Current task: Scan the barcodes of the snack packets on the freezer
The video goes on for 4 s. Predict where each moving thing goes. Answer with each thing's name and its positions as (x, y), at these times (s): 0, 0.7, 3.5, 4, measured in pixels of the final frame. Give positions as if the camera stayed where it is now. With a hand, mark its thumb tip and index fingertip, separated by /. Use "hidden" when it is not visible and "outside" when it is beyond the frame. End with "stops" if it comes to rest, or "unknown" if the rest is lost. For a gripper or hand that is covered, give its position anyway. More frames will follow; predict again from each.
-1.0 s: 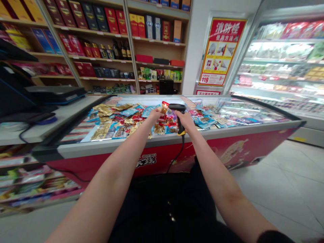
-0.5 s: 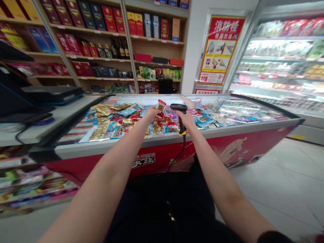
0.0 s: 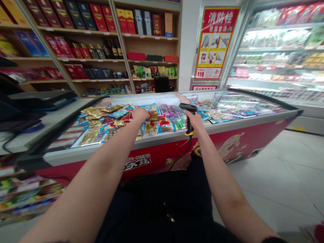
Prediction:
black and yellow barcode scanner: (189, 113) (208, 121) (168, 118) (176, 118)
blue snack packet: hidden (191, 110) (132, 109) hidden
right hand: (185, 112)/(187, 117) (204, 119)/(205, 123) (162, 119)/(166, 123) (173, 121)/(174, 123)

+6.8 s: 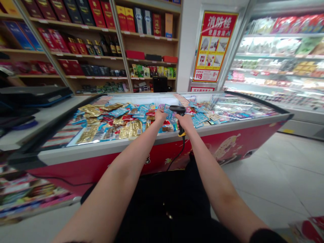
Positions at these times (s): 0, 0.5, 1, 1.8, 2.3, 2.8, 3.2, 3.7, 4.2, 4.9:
black and yellow barcode scanner: (179, 115) (175, 114) (172, 114) (171, 112) (171, 112) (178, 113) (187, 115) (207, 120) (209, 123) (204, 120)
blue snack packet: (165, 109) (162, 109) (158, 109) (158, 109) (152, 109) (146, 109) hidden hidden hidden hidden
blue snack packet: hidden hidden hidden hidden hidden hidden hidden hidden (192, 113) (186, 107)
left hand: (167, 115)/(164, 112) (163, 115)/(160, 112) (160, 115)/(157, 112) (160, 114)/(156, 111) unknown
right hand: (175, 115)/(177, 121) (171, 115)/(172, 120) (167, 115)/(169, 118) (166, 113)/(168, 117) (167, 113)/(169, 118) (173, 113)/(175, 117) (183, 115)/(185, 118) (203, 119)/(205, 123) (204, 122)/(206, 125) (199, 120)/(201, 124)

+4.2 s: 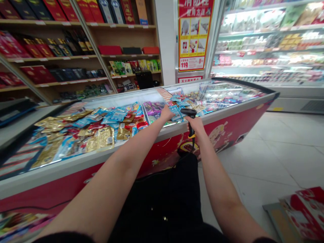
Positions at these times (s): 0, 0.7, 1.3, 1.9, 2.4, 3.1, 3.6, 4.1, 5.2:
black and yellow barcode scanner: (190, 118) (184, 116) (182, 115) (158, 115) (147, 117) (178, 115) (196, 116) (195, 116) (185, 113)
blue snack packet: (174, 109) (166, 103) (164, 103) (133, 106) hidden hidden hidden hidden hidden
blue snack packet: hidden hidden hidden hidden hidden hidden (180, 109) (179, 105) (167, 100)
left hand: (175, 114)/(170, 107) (165, 108)/(163, 104) (164, 108)/(161, 104) (133, 109)/(128, 103) (116, 118)/(106, 115) (157, 108)/(154, 107) (185, 113)/(177, 112) (179, 110)/(175, 104) (167, 106)/(165, 101)
right hand: (185, 117)/(187, 121) (179, 116)/(181, 120) (177, 117)/(180, 121) (154, 117)/(156, 120) (144, 120)/(146, 123) (173, 116)/(176, 120) (191, 117)/(193, 120) (191, 117)/(192, 120) (181, 116)/(183, 119)

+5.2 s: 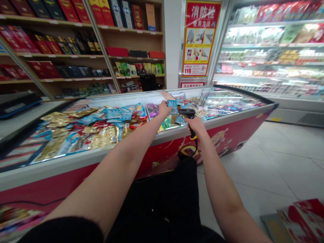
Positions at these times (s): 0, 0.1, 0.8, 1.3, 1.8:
black and yellow barcode scanner: (189, 117) (187, 117) (160, 115) (150, 117) (170, 117)
blue snack packet: (172, 104) (170, 105) (133, 107) hidden hidden
left hand: (171, 109)/(169, 105) (170, 109)/(167, 105) (134, 109)/(127, 102) (108, 118)/(103, 115) (138, 107)/(134, 101)
right hand: (184, 120)/(187, 123) (183, 119)/(185, 123) (155, 119)/(157, 121) (146, 121)/(148, 122) (166, 121)/(169, 122)

